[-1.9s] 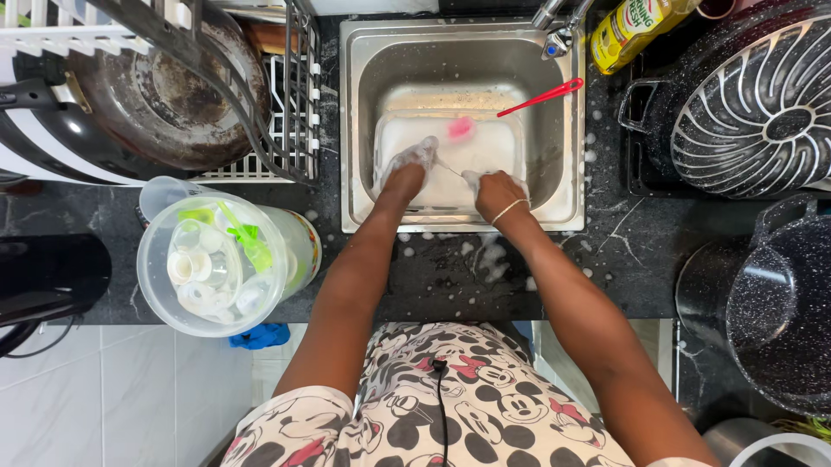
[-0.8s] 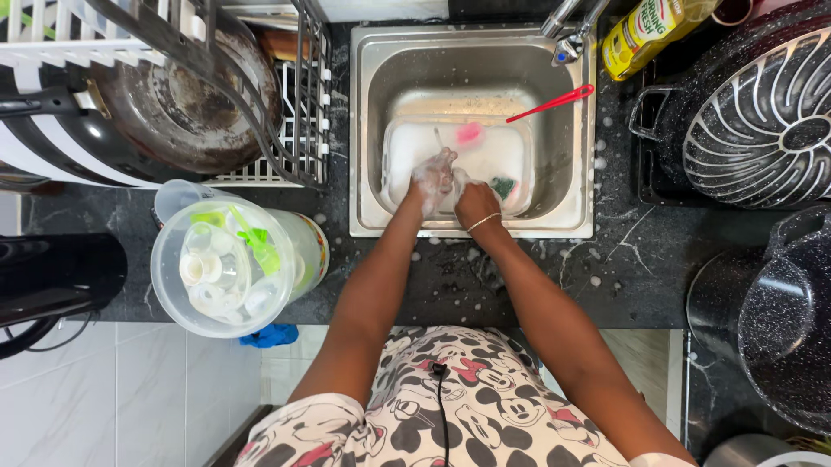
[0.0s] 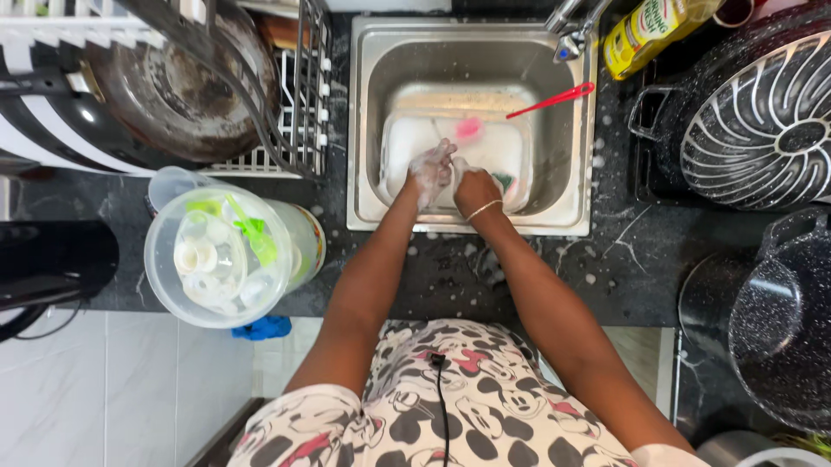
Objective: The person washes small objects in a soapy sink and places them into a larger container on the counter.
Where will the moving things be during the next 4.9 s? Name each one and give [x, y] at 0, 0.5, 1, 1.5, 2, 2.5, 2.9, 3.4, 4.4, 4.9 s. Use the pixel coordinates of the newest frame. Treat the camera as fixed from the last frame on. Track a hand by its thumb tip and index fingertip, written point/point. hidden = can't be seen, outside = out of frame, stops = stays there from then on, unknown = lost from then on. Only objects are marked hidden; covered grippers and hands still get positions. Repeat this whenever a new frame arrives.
thin wire straw brush: [443, 147] [439, 156] [454, 163] [467, 173] [477, 175] [464, 158] [453, 166] [448, 144] hidden hidden
pink and green sponge: [504, 183] [504, 183] [504, 183] [504, 183] [504, 183] [504, 183] [504, 183] [504, 183] [460, 147] [468, 127]
small clear bottle part: [445, 156] [436, 157] [427, 150] [416, 155] [430, 165] [437, 144] [440, 149] [447, 145] [427, 149] [444, 143]
left hand: [441, 145]/[449, 149] [434, 139]/[446, 149] [428, 132]/[437, 143] [421, 140]/[426, 152] [435, 148]/[437, 160] [428, 131]/[439, 140] [441, 134]/[443, 135] [434, 144]/[438, 144] [426, 142]/[426, 142] [442, 146]/[446, 141]
right hand: [466, 188]/[466, 190] [463, 194]/[464, 197] [472, 180]/[466, 175] [492, 191]/[485, 190] [502, 189]/[500, 190] [490, 185]/[479, 169] [464, 185]/[462, 180] [456, 176]/[466, 182] [446, 162]/[462, 135] [443, 133]/[455, 119]

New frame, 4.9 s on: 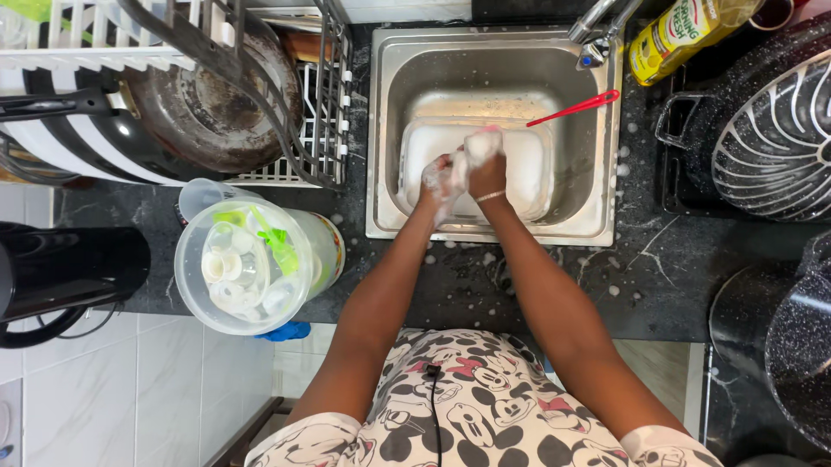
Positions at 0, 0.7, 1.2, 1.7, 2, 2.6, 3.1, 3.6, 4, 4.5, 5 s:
pink and green sponge: [479, 148] [473, 185] [480, 200] [502, 207] [509, 203] [497, 175] [474, 170] [482, 168] [495, 171] [498, 174] [507, 168]
small clear bottle part: [456, 160] [452, 162] [464, 171] [479, 175] [475, 169] [439, 170] [461, 169] [442, 159] [405, 165] hidden hidden
left hand: [453, 163]/[457, 157] [445, 162]/[448, 156] [461, 168]/[465, 164] [479, 179]/[475, 168] [484, 181]/[479, 166] [451, 166]/[450, 163] [463, 166]/[468, 161] [456, 174]/[451, 163] [412, 173]/[414, 171] [449, 188]/[449, 189] [448, 181]/[447, 180]
right hand: [454, 152]/[467, 137] [464, 168]/[465, 163] [474, 167]/[473, 166] [493, 172]/[487, 172] [496, 169]/[486, 173] [478, 171]/[477, 174] [472, 154]/[466, 155] [477, 150]/[468, 149] [491, 153]/[484, 153] [491, 174]/[493, 179] [502, 173]/[501, 171]

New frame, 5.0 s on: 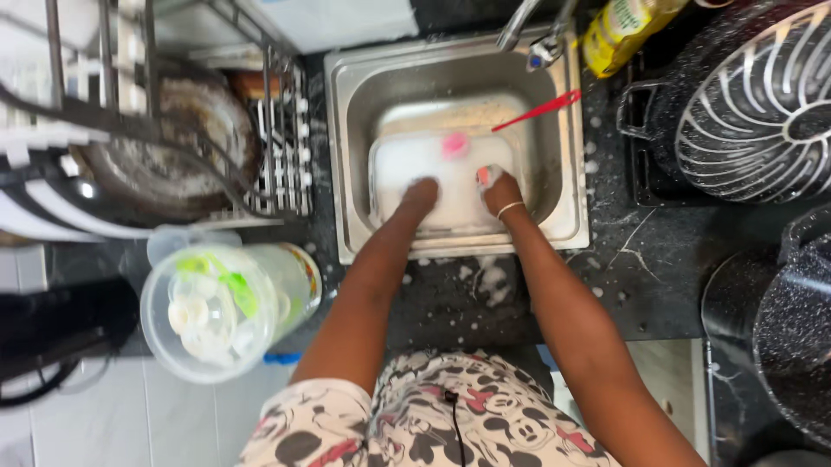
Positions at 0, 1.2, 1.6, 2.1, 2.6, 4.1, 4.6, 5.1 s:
pink and green sponge: [484, 175] [498, 172] [506, 168] [478, 203] stops
left hand: [432, 192]/[432, 190] [476, 191]/[477, 189] [476, 188]/[478, 187] [415, 176]/[418, 175] [387, 180]/[392, 183] [394, 161]/[404, 175] [413, 174]/[415, 170] [412, 170]/[420, 169]
right hand: [481, 180]/[481, 177] [486, 181]/[491, 173] [491, 177]/[492, 167] [464, 200]/[464, 199] [459, 204]/[460, 200] [441, 219]/[431, 197] [433, 217]/[422, 200] [433, 219]/[419, 198]

